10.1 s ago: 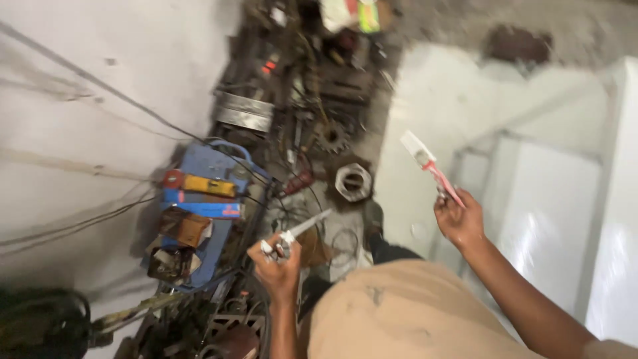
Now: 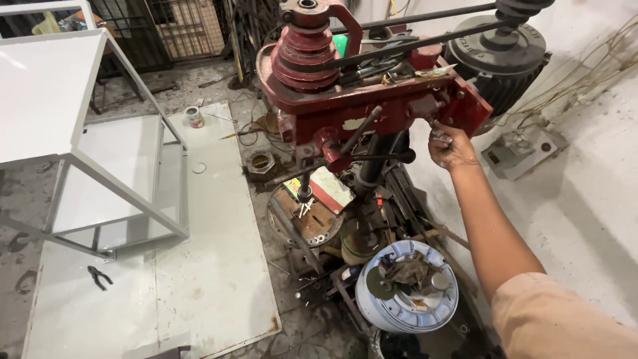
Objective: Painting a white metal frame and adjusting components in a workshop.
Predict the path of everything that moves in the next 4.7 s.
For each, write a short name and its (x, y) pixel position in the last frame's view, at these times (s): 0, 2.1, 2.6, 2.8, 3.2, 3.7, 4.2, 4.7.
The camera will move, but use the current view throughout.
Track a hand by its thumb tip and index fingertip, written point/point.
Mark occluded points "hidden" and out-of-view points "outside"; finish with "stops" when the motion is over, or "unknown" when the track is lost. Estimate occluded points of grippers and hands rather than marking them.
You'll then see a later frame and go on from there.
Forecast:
narrow white-painted metal strip: hidden hidden (83, 22) (97, 2) outside outside outside outside
right hand: (436, 123)/(432, 120) (252, 175)/(261, 154) (262, 138)/(260, 141) (279, 149)/(288, 145) (307, 108)/(308, 109) outside outside outside

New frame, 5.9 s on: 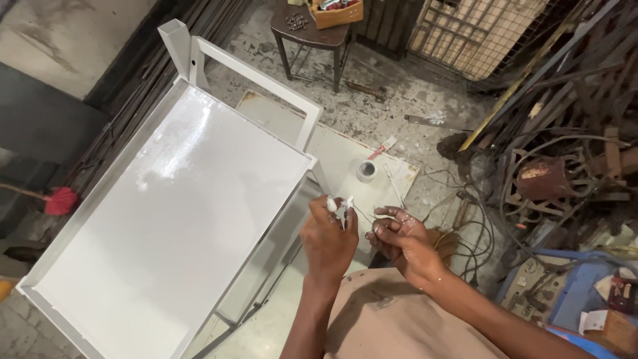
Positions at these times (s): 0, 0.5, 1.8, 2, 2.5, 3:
narrow white-painted metal strip: (342, 214) (340, 212) (350, 223) (358, 220) (390, 189) (414, 206)
thin bent wire: (362, 213) (357, 209) (364, 206) (373, 195) hidden hidden
left hand: (352, 208)/(331, 201) (350, 208)/(333, 202) (361, 224)/(351, 217) (367, 223)/(353, 214) (339, 251)/(326, 235) (328, 267)/(320, 253)
right hand: (379, 229)/(380, 214) (365, 218)/(376, 203) (370, 197)/(375, 178) (376, 197)/(387, 185) (428, 179)/(443, 177) (439, 191)/(449, 189)

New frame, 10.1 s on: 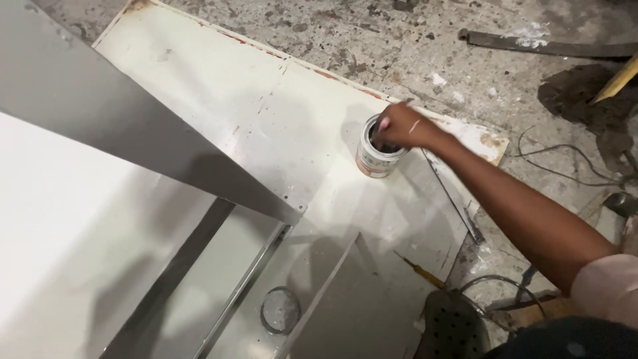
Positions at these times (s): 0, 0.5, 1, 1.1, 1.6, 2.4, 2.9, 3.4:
red-handled paintbrush: (381, 132) (396, 121) (436, 115) (437, 110) (430, 141) (404, 193) (383, 195) (375, 161)
narrow white-painted metal strip: hidden hidden (225, 288) (205, 313) (188, 309) (240, 331) (250, 314) (244, 292)
thin bent wire: hidden hidden (125, 290) (103, 313) (80, 320) (156, 282) (164, 255) (158, 198)
right hand: (380, 136)/(394, 134) (425, 105)/(421, 109) (476, 103)/(470, 105) (482, 109)/(475, 112) (469, 157)/(464, 139) (457, 234)/(438, 213) (487, 204)/(467, 182) (455, 175)/(447, 173)

